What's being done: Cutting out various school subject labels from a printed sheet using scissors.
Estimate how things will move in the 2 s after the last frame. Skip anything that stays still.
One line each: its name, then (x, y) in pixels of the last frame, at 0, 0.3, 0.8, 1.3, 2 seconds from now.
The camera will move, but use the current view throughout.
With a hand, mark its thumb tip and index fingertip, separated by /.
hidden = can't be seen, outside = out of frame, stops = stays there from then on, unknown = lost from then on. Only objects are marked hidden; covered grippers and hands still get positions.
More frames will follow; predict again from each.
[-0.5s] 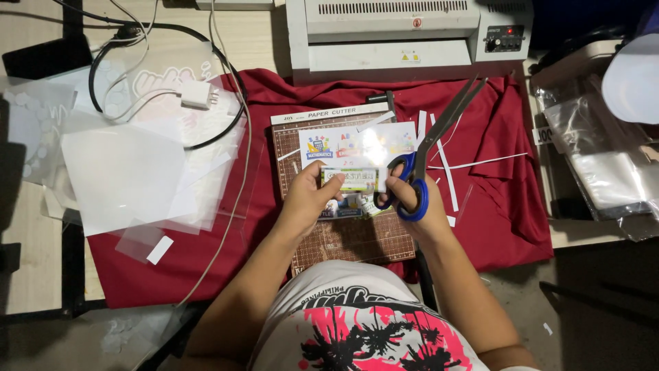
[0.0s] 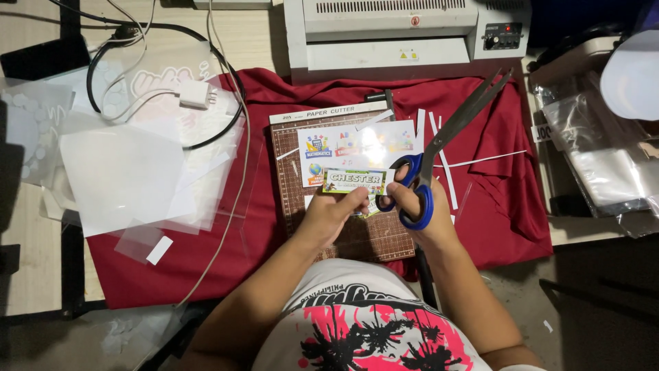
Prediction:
blue-handled scissors: (432, 155) (409, 179) (377, 209) (375, 207) (373, 203)
green CHESTER name label: (354, 181) (336, 163) (332, 164) stops
left hand: (362, 192)/(364, 180) (350, 170)/(353, 159) (349, 168)/(350, 147) stops
right hand: (393, 187)/(397, 180) (387, 218)/(386, 196) (382, 275)/(367, 239) (380, 273)/(367, 240) (362, 256)/(364, 236)

